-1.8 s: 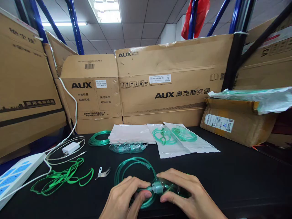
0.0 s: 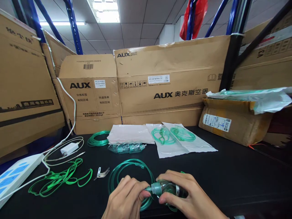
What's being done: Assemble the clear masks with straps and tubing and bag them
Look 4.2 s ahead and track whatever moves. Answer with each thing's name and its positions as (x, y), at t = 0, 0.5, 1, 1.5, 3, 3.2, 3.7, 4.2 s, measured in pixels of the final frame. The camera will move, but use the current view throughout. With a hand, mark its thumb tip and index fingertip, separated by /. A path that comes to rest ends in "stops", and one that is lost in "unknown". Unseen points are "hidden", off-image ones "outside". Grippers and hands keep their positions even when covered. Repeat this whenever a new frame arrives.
left hand: (144, 188)/(150, 189) (144, 190)/(149, 191) (144, 191)/(150, 182) (146, 195)/(149, 194) (145, 189)/(149, 185) (145, 191)/(149, 190) (145, 191)/(149, 191) (144, 192)/(147, 195)
right hand: (154, 197)/(156, 189) (154, 199)/(154, 184) (156, 195)/(155, 180) (155, 200)/(153, 187) (154, 193)/(159, 190) (154, 197)/(157, 193) (154, 200)/(158, 196) (155, 204)/(158, 197)

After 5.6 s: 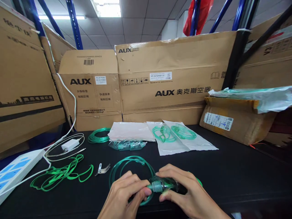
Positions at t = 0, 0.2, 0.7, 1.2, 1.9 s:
clear green mask with strap: (166, 184) (168, 186) (169, 186) (169, 189) (161, 183)
left hand: (149, 187)/(152, 190) (148, 187)/(152, 187) (147, 187)/(152, 185) (145, 189)/(149, 193) (144, 185)/(145, 191)
right hand: (156, 199)/(156, 181) (155, 199)/(156, 183) (154, 192)/(158, 187) (154, 195)/(161, 194) (158, 191)/(150, 176)

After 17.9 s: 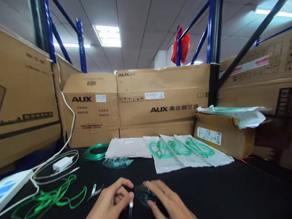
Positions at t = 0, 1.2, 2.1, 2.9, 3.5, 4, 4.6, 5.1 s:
clear green mask without strap: (144, 196) (151, 211) (150, 206) (148, 208) (148, 215) outside (144, 215) (144, 216)
metal nose clip: (131, 206) hidden (138, 196) (146, 200) (145, 206) outside outside (139, 212)
left hand: (136, 190)/(135, 191) (132, 202)/(139, 209) (140, 199)/(135, 192) (144, 207)/(147, 218) (143, 212)/(148, 213) outside outside (144, 217)/outside
right hand: (153, 203)/(144, 184) outside/(143, 195) (150, 218)/(143, 193) (146, 201)/(145, 200) (151, 207)/(156, 206) outside (150, 218)/(153, 217) outside/(136, 208)

